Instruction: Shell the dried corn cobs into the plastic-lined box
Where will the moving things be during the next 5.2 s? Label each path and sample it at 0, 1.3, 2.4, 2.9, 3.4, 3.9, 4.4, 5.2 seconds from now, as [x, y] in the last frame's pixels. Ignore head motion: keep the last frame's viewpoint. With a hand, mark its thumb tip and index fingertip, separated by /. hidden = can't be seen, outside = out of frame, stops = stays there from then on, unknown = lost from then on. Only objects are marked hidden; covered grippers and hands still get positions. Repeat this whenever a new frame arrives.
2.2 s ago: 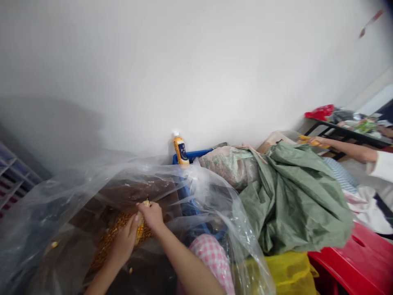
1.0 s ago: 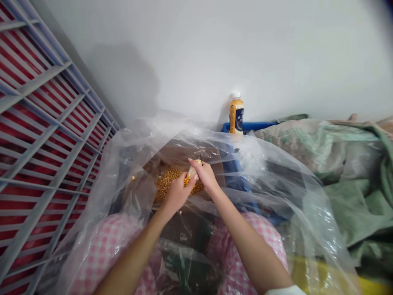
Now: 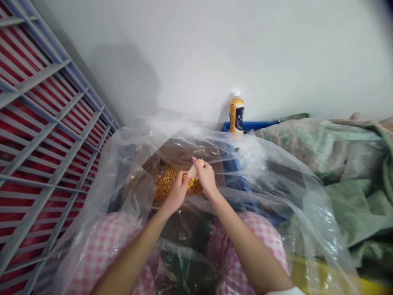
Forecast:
partly shelled corn cob: [192, 172] [191, 176] [195, 176] [193, 173] [192, 174] [186, 176] [191, 180] [191, 185]
thin dark metal pick: [203, 162] [207, 157] [205, 159] [205, 157] [202, 160] [196, 163] [198, 164] [193, 165]
left hand: [190, 174]/[192, 175] [188, 175]/[192, 175] [188, 174]/[191, 184] [198, 178]/[191, 186] [193, 175]/[189, 178] [179, 168]/[186, 174] [191, 173]/[192, 180] [185, 174]/[191, 186]
right hand: [195, 158]/[195, 167] [195, 156]/[196, 164] [192, 158]/[196, 166] [194, 157]/[196, 166] [191, 160]/[196, 170] [184, 164]/[189, 169] [187, 162]/[190, 168] [181, 166]/[187, 170]

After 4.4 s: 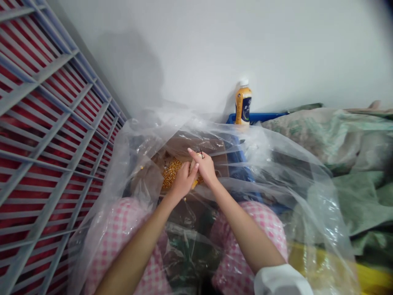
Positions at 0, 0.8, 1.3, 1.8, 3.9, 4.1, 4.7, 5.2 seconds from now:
partly shelled corn cob: [195, 170] [195, 174] [195, 177] [192, 183] [193, 177] [196, 174] [194, 171] [190, 177]
thin dark metal pick: [202, 155] [197, 156] [201, 156] [194, 158] [206, 159] [212, 156] [206, 155] [201, 161]
left hand: [195, 164]/[196, 170] [189, 165]/[195, 176] [189, 163]/[197, 176] [183, 158]/[195, 164] unknown
right hand: [192, 152]/[195, 159] [186, 156]/[192, 161] [188, 157]/[192, 162] [188, 157]/[190, 163] [190, 158]/[193, 162] [197, 153]/[197, 158] [190, 154]/[192, 155] [183, 163]/[185, 164]

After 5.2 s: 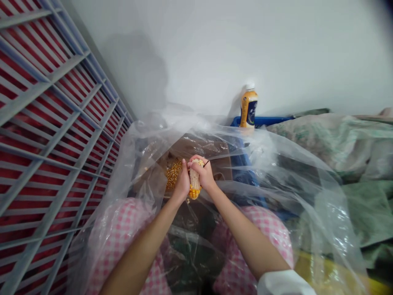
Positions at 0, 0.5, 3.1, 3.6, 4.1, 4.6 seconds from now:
partly shelled corn cob: [195, 179] [207, 171] [207, 170] [204, 170] stops
thin dark metal pick: [206, 163] hidden hidden hidden [219, 154] [220, 153]
left hand: [185, 160]/[198, 167] [193, 160]/[207, 171] [206, 173]/[207, 172] [204, 172]/[206, 174] stops
right hand: [189, 165]/[190, 166] [209, 153]/[206, 155] [208, 152]/[206, 154] stops

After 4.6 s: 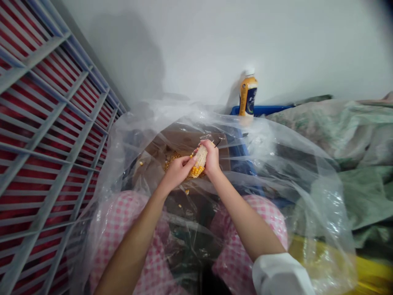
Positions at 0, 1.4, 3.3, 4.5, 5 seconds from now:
partly shelled corn cob: [199, 161] [202, 159] [207, 162] [211, 159] [207, 159]
left hand: [200, 161]/[201, 164] [200, 162]/[201, 157] [204, 161]/[203, 159] [184, 157]/[187, 151] [205, 170]/[201, 164]

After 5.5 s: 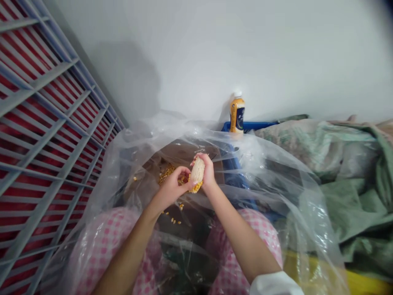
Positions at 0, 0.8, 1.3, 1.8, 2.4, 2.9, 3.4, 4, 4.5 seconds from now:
partly shelled corn cob: [197, 175] [199, 171] [198, 174] [193, 177] [191, 180] [192, 177] stops
thin dark metal pick: hidden [217, 156] [216, 158] [211, 160] [205, 163] [208, 161] [208, 161] [206, 162] [209, 160]
left hand: [195, 183]/[191, 177] [168, 171]/[166, 168] [187, 186]/[182, 170] [178, 174]/[180, 167] [182, 179]/[185, 170] [188, 191]/[185, 171] [190, 190]/[187, 172] [181, 181]/[184, 171] [181, 182]/[181, 174]
right hand: [199, 156]/[197, 159] [204, 152]/[204, 156] [202, 154]/[201, 158] [197, 157]/[198, 162] [193, 161]/[193, 166] [194, 159]/[194, 164] stops

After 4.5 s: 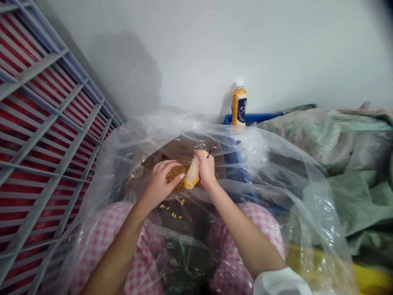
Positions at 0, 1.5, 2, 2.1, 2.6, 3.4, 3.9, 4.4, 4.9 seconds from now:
partly shelled corn cob: [193, 171] [186, 161] [185, 165] [185, 165] [187, 167] [188, 164] [185, 165] [187, 165] [186, 154]
left hand: [181, 175]/[181, 167] [181, 169]/[181, 170] [181, 165]/[186, 169] [180, 164]/[187, 167] [185, 169]/[186, 173] [184, 169]/[186, 168] [185, 169]/[182, 170] [189, 170]/[187, 168] [165, 158]/[167, 155]

